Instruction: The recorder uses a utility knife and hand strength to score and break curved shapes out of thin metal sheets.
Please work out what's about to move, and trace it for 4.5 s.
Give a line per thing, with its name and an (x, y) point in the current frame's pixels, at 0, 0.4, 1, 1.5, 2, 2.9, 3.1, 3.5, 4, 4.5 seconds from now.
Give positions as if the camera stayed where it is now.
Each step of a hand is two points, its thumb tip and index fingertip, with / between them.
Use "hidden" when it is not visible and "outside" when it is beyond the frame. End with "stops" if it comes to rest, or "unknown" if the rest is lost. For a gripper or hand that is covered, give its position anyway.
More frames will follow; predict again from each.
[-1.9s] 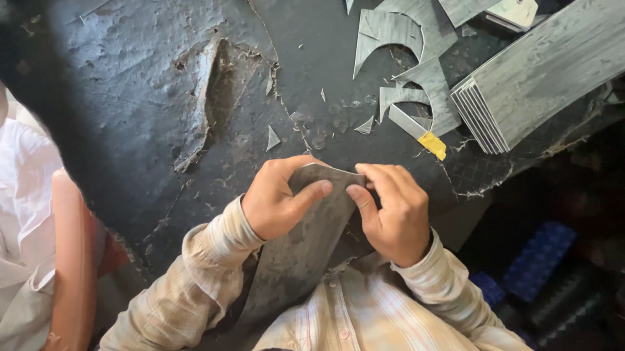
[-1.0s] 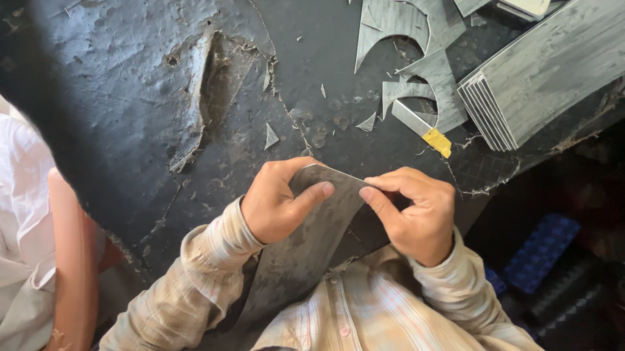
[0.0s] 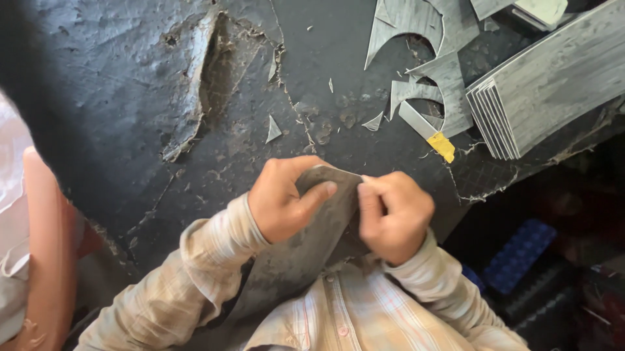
gray sheet strip with trimmed end: (296, 252) (297, 259) (322, 253) (331, 232) (329, 219) (344, 247) (338, 230) (347, 244) (333, 233) (332, 242)
left hand: (332, 186)/(336, 176) (331, 188)/(341, 164) (348, 238)/(346, 218) (352, 250)/(349, 235) (350, 236)/(340, 221) (349, 234)/(348, 224) (349, 223)/(342, 211) (349, 230)/(338, 225) (342, 208)/(341, 199) (343, 207)/(339, 199)
right hand: (365, 182)/(366, 181) (380, 196)/(371, 199) (386, 237)/(377, 230) (372, 249)/(357, 241) (367, 232)/(362, 233) (371, 235)/(373, 238) (371, 220)/(374, 228) (368, 231)/(378, 236) (359, 209)/(367, 195) (367, 201)/(357, 204)

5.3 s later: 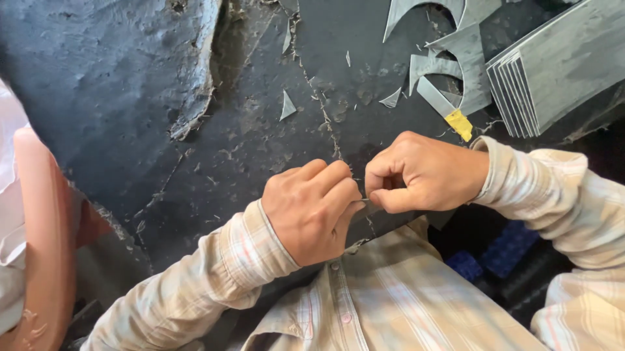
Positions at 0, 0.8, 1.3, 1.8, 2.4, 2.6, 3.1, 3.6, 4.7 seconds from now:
gray sheet strip with trimmed end: (312, 265) (338, 223) (329, 241) (307, 238) (296, 228) (292, 222) (299, 217) (305, 219) (305, 233)
utility blade with yellow grip: (445, 108) (445, 108) (445, 108) (445, 108) (454, 94) (452, 83) (413, 122) (395, 119) hidden
small triangular gray chip: hidden hidden (370, 181) (383, 180) (363, 181) (355, 181) hidden hidden hidden
left hand: (355, 207)/(344, 203) (351, 195)/(346, 191) (345, 191)/(347, 188) (325, 152)/(318, 145) (326, 156)/(325, 143) (315, 138)/(319, 120) (312, 113)/(318, 100) (330, 123)/(339, 106) (353, 171)/(353, 156)
right hand: (376, 202)/(383, 203) (377, 180)/(374, 197) (373, 185)/(378, 205) (391, 185)/(395, 187) (451, 115)/(468, 100) (458, 111)/(476, 94) (397, 119)/(414, 123) (359, 138)/(377, 119) (371, 150)/(392, 140)

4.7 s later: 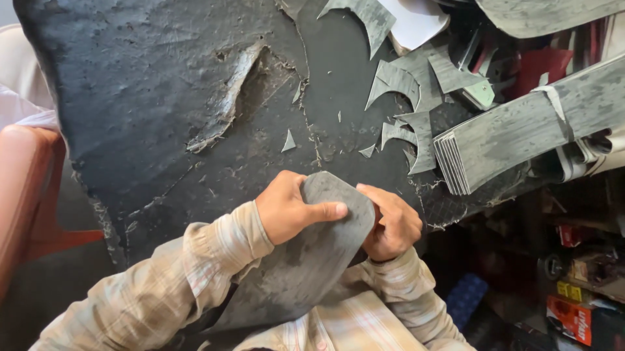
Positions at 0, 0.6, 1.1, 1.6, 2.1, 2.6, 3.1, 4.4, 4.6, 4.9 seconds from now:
gray sheet strip with trimmed end: (298, 263) (291, 256) (307, 254) (311, 257) (327, 233) (305, 237) (298, 238) (418, 170) (513, 158) (517, 197)
utility blade with yellow grip: hidden (387, 187) (360, 182) (360, 179) (402, 160) hidden hidden (535, 206) stops
left hand: (343, 211)/(341, 205) (336, 196)/(327, 196) (331, 194)/(322, 200) (318, 206)/(318, 205) (339, 208)/(325, 214) (343, 188)/(341, 186) (341, 189)/(341, 188) (303, 221)/(313, 195) (306, 280)/(315, 253) (346, 282)/(347, 259)
right hand: (357, 198)/(373, 189) (387, 191)/(389, 189) (364, 196)/(360, 177) (374, 210)/(365, 184) (390, 172)/(391, 152) (383, 181)/(388, 177) (384, 179)/(387, 178) (605, 103)/(591, 107) outside (531, 211)/(514, 209)

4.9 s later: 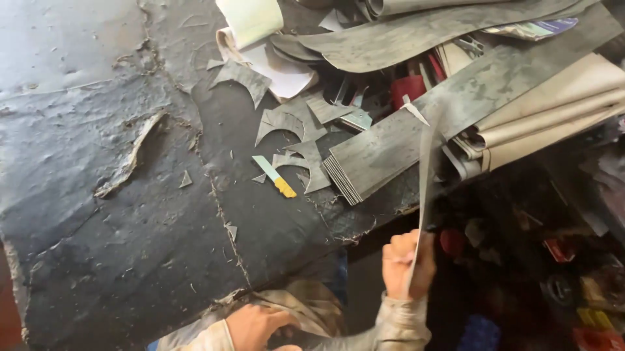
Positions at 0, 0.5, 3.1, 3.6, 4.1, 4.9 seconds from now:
gray sheet strip with trimmed end: (423, 224) (464, 219) (395, 13) stops
long rectangular gray sheet strip: hidden hidden (426, 103) (553, 54) (399, 114) (162, 208)
left hand: (290, 346)/(292, 322) (462, 222)/(458, 215) unknown
right hand: (439, 234)/(426, 236) (466, 221)/(456, 214) (505, 74)/(515, 62) outside unknown

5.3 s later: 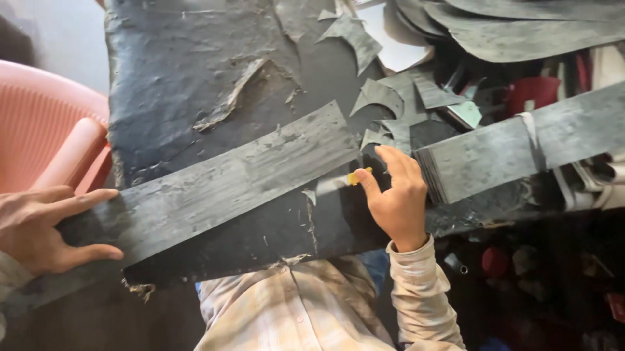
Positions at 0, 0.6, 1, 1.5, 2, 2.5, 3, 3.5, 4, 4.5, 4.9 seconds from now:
utility blade with yellow grip: (347, 180) (323, 201) (337, 191) (337, 191) (337, 191) (337, 191) (337, 191) (337, 191) (333, 202) (258, 165) (257, 160)
long rectangular gray sheet strip: (186, 203) (177, 191) (187, 197) (184, 211) (182, 222) (206, 236) (236, 227) (230, 236) (215, 238) (214, 244) (219, 243)
arch-shaped gray scrap: (400, 132) (400, 132) (400, 132) (375, 149) (371, 156) stops
left hand: (124, 250)/(112, 188) (271, 208)/(261, 146) (275, 220)/(279, 161) (272, 234)/(275, 171) (274, 223)/(276, 165) (283, 170)/(283, 169) (276, 180)/(308, 164) (287, 176)/(314, 170) (285, 173)/(307, 168) (289, 180)/(314, 163) (289, 179)/(312, 164)
right hand: (358, 173)/(376, 151) (330, 205)/(335, 183) (372, 179)/(397, 164) (362, 192)/(391, 171) (304, 223)/(330, 194) (304, 226)/(324, 197) (316, 222)/(321, 207) (322, 225)/(323, 212) (361, 216)/(364, 205) (308, 185)/(295, 173) (312, 181)/(288, 168)

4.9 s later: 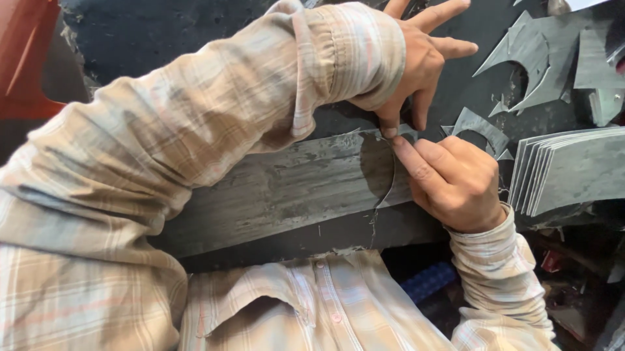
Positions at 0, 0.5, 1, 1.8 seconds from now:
utility blade with yellow grip: (390, 138) (389, 135) (402, 143) (433, 153)
long rectangular gray sheet strip: (269, 193) (271, 196) (274, 194) (280, 184)
left hand: (374, 137)/(410, 125) (379, 129)/(413, 122) (392, 135)/(416, 119) (394, 130)/(419, 110)
right hand: (415, 158)/(396, 137) (414, 158)/(387, 138) (427, 166)/(402, 142) (443, 185)/(424, 151)

